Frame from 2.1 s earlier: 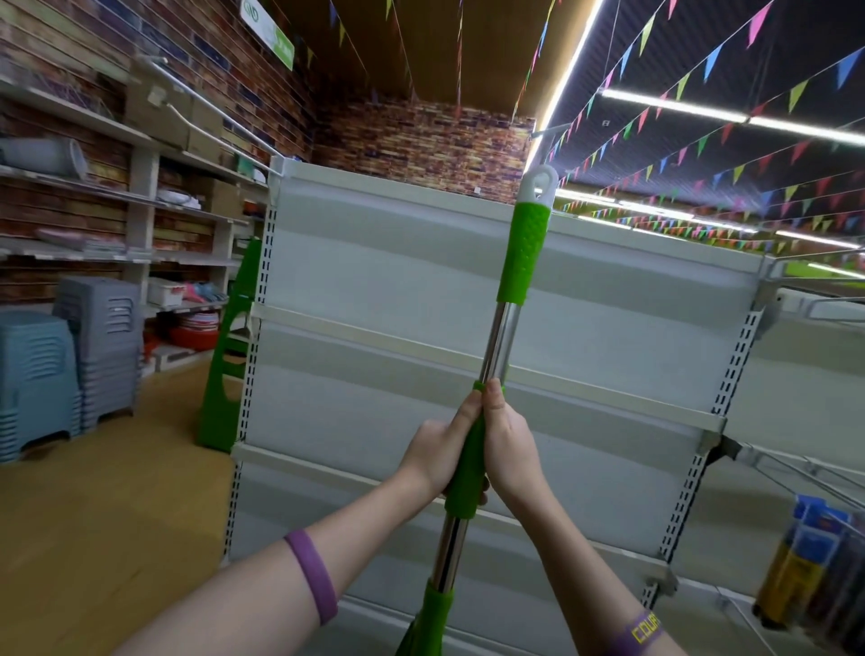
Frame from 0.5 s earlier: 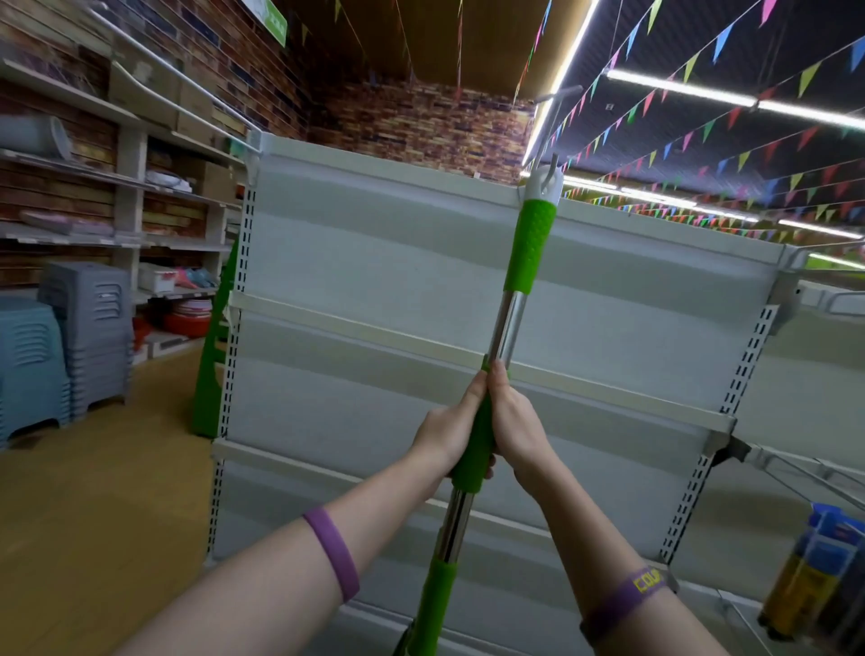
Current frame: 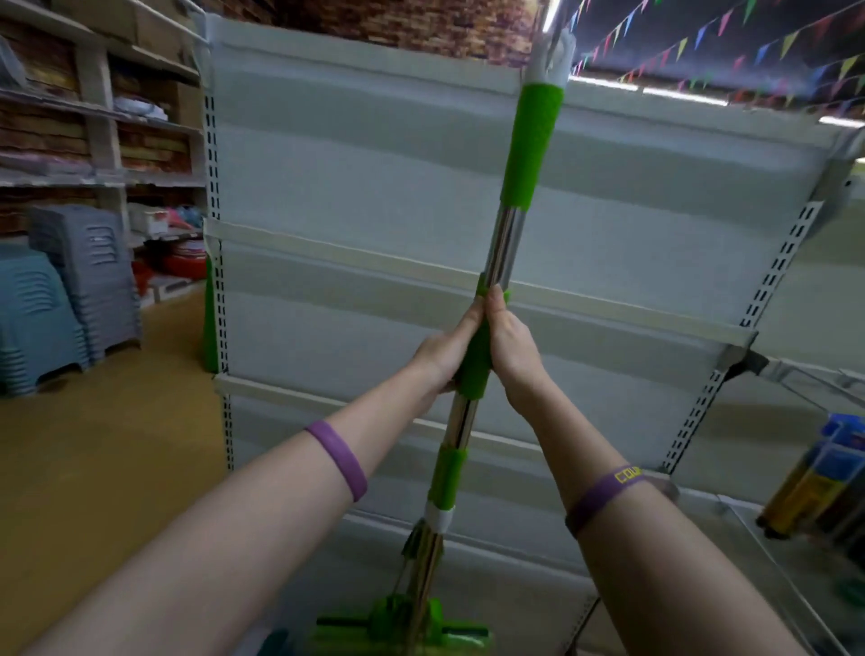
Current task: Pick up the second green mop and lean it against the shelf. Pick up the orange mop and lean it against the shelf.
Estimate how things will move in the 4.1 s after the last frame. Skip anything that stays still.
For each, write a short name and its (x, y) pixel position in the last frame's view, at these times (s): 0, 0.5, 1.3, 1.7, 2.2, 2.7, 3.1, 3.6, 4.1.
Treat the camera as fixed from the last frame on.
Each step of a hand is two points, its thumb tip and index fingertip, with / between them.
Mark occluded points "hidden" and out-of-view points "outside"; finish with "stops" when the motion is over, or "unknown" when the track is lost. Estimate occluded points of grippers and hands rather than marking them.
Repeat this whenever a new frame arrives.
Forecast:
green sponge mop: (450, 469) (463, 535) (463, 535) hidden hidden hidden hidden hidden hidden
left hand: (485, 299)/(487, 344) (537, 435)/(525, 451) outside unknown
right hand: (491, 283)/(469, 317) (526, 431)/(529, 432) outside unknown

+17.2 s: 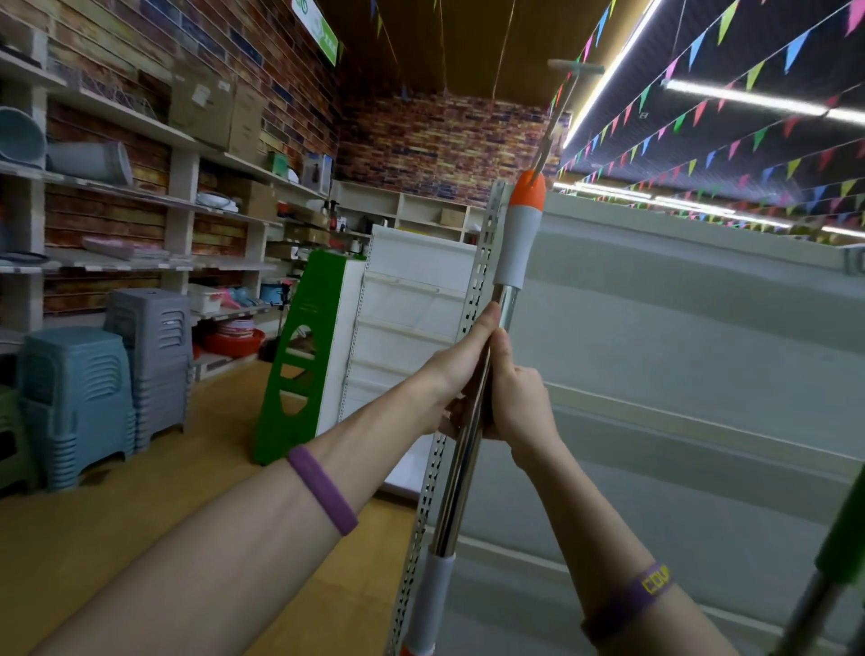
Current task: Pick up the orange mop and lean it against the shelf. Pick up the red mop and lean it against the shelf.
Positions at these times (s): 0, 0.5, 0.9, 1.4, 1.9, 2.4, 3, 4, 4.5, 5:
orange and grey mop: (437, 575) (438, 517) (445, 518) (464, 539) (464, 539) hidden hidden hidden hidden hidden
left hand: (502, 309)/(508, 387) (498, 309)/(496, 357) (500, 327)/(499, 363) (666, 593)/(667, 594) unknown

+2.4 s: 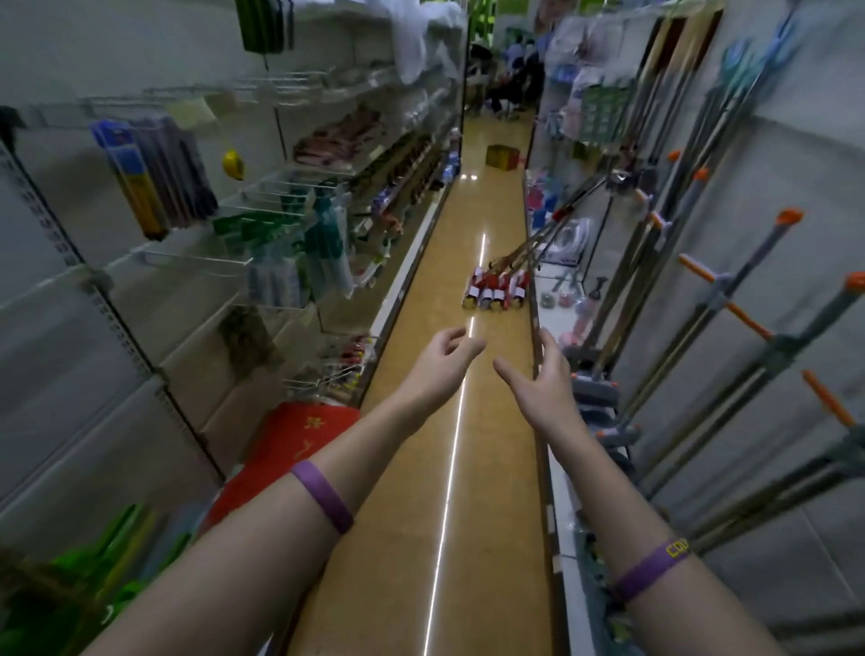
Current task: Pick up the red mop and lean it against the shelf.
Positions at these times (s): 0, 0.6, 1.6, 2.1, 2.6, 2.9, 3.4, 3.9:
left hand: (483, 334)/(465, 323) (472, 235)/(450, 226) (493, 165)/(479, 166) (490, 148)/(481, 150) (484, 131)/(479, 133) (493, 129)/(488, 130) (501, 119)/(496, 122) (500, 116)/(498, 117)
right hand: (493, 354)/(541, 324) (471, 252)/(508, 239) (496, 172)/(513, 173) (493, 156)/(508, 156) (491, 136)/(505, 139) (497, 135)/(509, 137) (504, 124)/(512, 126) (500, 120)/(509, 124)

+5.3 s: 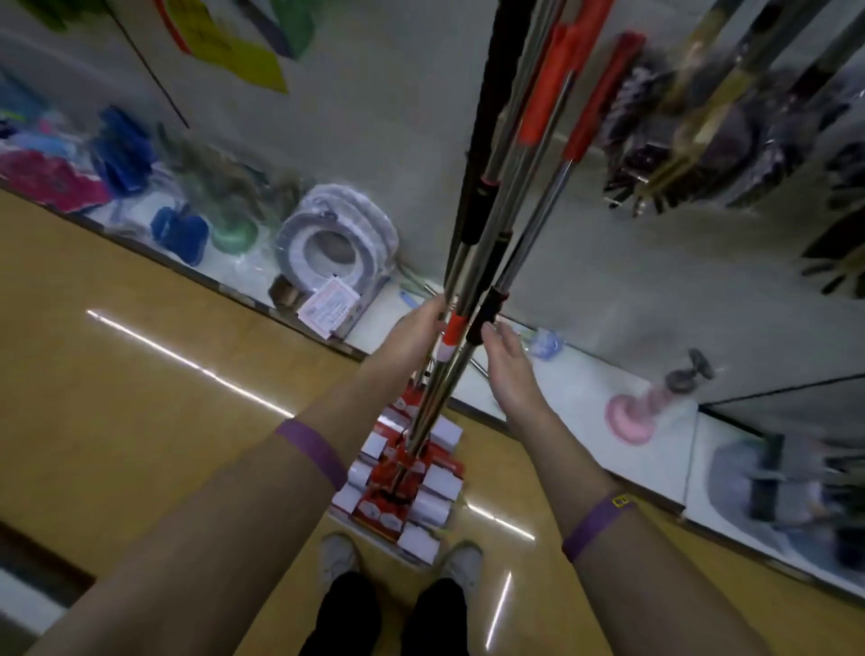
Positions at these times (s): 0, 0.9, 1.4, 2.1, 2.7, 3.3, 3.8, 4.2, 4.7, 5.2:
red mop with black grip: (487, 314) (486, 316) (463, 350) (406, 441) (513, 636) outside hidden hidden hidden hidden
left hand: (448, 296)/(465, 314) (474, 305)/(481, 303) (499, 271)/(506, 286) (518, 253)/(505, 320) unknown
right hand: (487, 323)/(498, 321) (492, 305)/(492, 300) (497, 298)/(476, 304) (491, 279)/(454, 289) unknown

